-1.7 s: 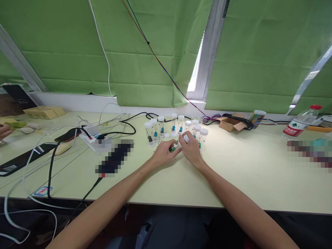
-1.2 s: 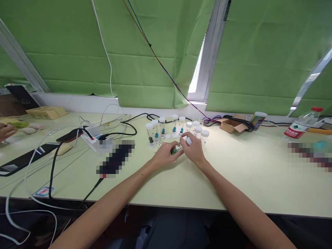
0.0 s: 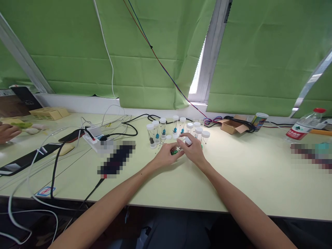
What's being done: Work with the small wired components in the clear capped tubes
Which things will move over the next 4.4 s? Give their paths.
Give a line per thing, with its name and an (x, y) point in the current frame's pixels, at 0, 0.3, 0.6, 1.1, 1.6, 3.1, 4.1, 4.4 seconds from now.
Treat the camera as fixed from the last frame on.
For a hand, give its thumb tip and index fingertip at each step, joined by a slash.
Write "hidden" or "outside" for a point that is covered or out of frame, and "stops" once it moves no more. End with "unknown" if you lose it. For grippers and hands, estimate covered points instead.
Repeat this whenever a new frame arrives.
clear capped tube with green component: (179, 148) (180, 148) (180, 147) (180, 147) (180, 147) (177, 133) stops
left hand: (184, 151)/(181, 154) (185, 151)/(180, 155) (186, 151)/(177, 155) (185, 150)/(176, 154) (185, 151)/(175, 154) (182, 154)/(178, 161) (183, 155)/(177, 163) (175, 142)/(176, 144)
right hand: (179, 140)/(180, 139) (181, 139)/(182, 141) (182, 138)/(183, 142) (181, 138)/(182, 140) (182, 137)/(184, 143) (176, 130)/(178, 127) (178, 150)/(176, 151) (177, 147)/(176, 151)

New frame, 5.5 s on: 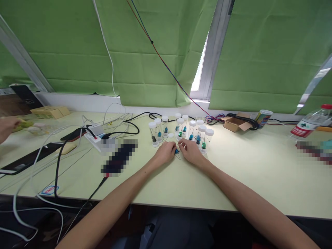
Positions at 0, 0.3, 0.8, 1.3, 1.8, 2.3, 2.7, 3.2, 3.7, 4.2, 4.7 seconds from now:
blue wired component: (177, 151) (176, 145) (179, 140) (178, 137) (167, 128) (168, 128) (169, 129) (170, 131) stops
left hand: (175, 148)/(175, 153) (175, 144)/(175, 149) (181, 141)/(182, 142) (178, 140)/(180, 136) (169, 130)/(168, 127) (170, 131)/(169, 129) (172, 132)/(170, 130) (172, 133)/(171, 131) stops
right hand: (180, 145)/(178, 146) (178, 142)/(177, 144) (181, 139)/(180, 141) (183, 138)/(181, 141) (175, 153)/(175, 151) (178, 153)/(177, 154) (179, 153)/(178, 153) (179, 152)/(179, 154) (176, 153)/(177, 154) (176, 155)/(176, 156) (176, 156)/(176, 157)

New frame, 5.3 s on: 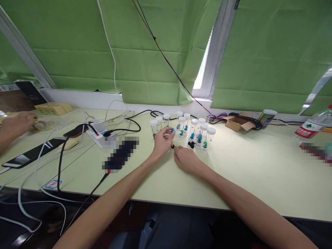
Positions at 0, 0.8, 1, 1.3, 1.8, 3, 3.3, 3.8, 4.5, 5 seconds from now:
blue wired component: (173, 131) (175, 132) (177, 136) (178, 140) (179, 144) hidden hidden hidden hidden hidden
clear plastic tube: (160, 127) (160, 127) (160, 127) (160, 127) (160, 127) (160, 127) (161, 130) (164, 128) (177, 141) (178, 144)
blue wired component: (160, 132) (160, 132) (160, 132) (160, 132) (160, 132) (161, 132) (161, 132) (164, 129) (181, 145) (181, 147)
left hand: (175, 132)/(174, 130) (176, 135)/(175, 132) (179, 138)/(177, 136) (180, 143)/(180, 141) (180, 146)/(180, 144) (174, 136)/(177, 134) (165, 118)/(164, 116) (168, 117)/(168, 116) (173, 128)/(168, 137) (170, 129)/(169, 139)
right hand: (176, 154)/(176, 155) (176, 153)/(176, 154) (176, 153)/(176, 154) (176, 154)/(177, 155) (178, 153)/(178, 154) (177, 150)/(178, 153) (176, 150)/(177, 153) (176, 146)/(177, 149) (175, 147)/(177, 146) (174, 153)/(181, 151)

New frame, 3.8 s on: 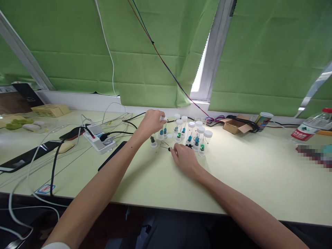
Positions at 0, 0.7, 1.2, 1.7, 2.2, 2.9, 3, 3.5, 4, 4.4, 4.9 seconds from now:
clear plastic tube: (161, 131) (174, 144) (175, 148) (179, 147) (181, 149) (182, 148) (182, 148) hidden hidden hidden hidden
white tube cap: (162, 119) hidden hidden hidden (158, 139) (160, 139) (160, 139) (157, 136) (162, 140) stops
blue wired component: (161, 132) (178, 149) (179, 150) (181, 148) (183, 150) (179, 146) (178, 146) (167, 147) (168, 149) (168, 150) (166, 152)
left hand: (166, 121)/(165, 119) (171, 131)/(166, 140) (167, 132)/(166, 143) (168, 132)/(167, 138) (172, 142)/(171, 143) (171, 136)/(167, 139) (170, 135)/(166, 138) (166, 132)/(162, 135) (169, 135)/(166, 138) stops
right hand: (173, 149)/(174, 152) (172, 150)/(175, 149) (171, 157)/(178, 155) (175, 155)/(178, 153) (176, 156)/(178, 154) (174, 151)/(181, 152) (174, 152)/(181, 153) (178, 157)/(178, 151) (189, 154)/(186, 151) (192, 155)/(189, 152) (183, 147)/(185, 143)

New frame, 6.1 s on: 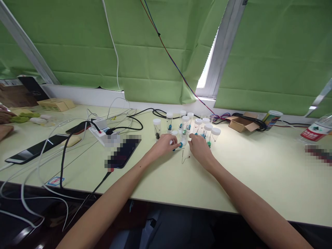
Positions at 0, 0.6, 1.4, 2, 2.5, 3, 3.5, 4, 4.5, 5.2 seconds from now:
blue wired component: (174, 149) (174, 147) (174, 147) (175, 145) (177, 146) (176, 141) (175, 135) (178, 139) stops
small black rubber tip: (176, 146) (176, 146) (176, 146) (176, 146) (176, 146) (176, 146) (177, 144) (178, 143) (179, 141) (180, 139)
left hand: (181, 144)/(176, 147) (177, 136)/(171, 147) (171, 147)/(168, 149) (177, 149)/(177, 147) (177, 149)/(177, 150) (180, 143)/(176, 144) (181, 137)/(178, 139) (181, 137)/(178, 139) (181, 138)/(179, 142) (181, 137)/(178, 142)
right hand: (191, 141)/(189, 139) (195, 146)/(193, 146) (190, 143)/(189, 141) (185, 145)/(183, 146) (183, 148)/(180, 148) (178, 152)/(177, 147) (179, 151)/(177, 152) (181, 142)/(181, 144) (179, 145)/(179, 144) (180, 142)/(183, 141)

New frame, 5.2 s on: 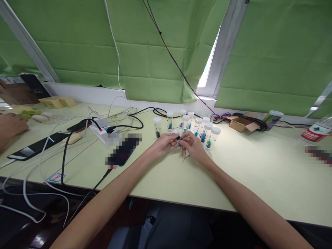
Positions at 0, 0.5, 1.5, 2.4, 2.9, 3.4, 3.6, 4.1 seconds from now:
right hand: (180, 141)/(183, 140) (182, 137)/(184, 137) (184, 133)/(187, 143) stops

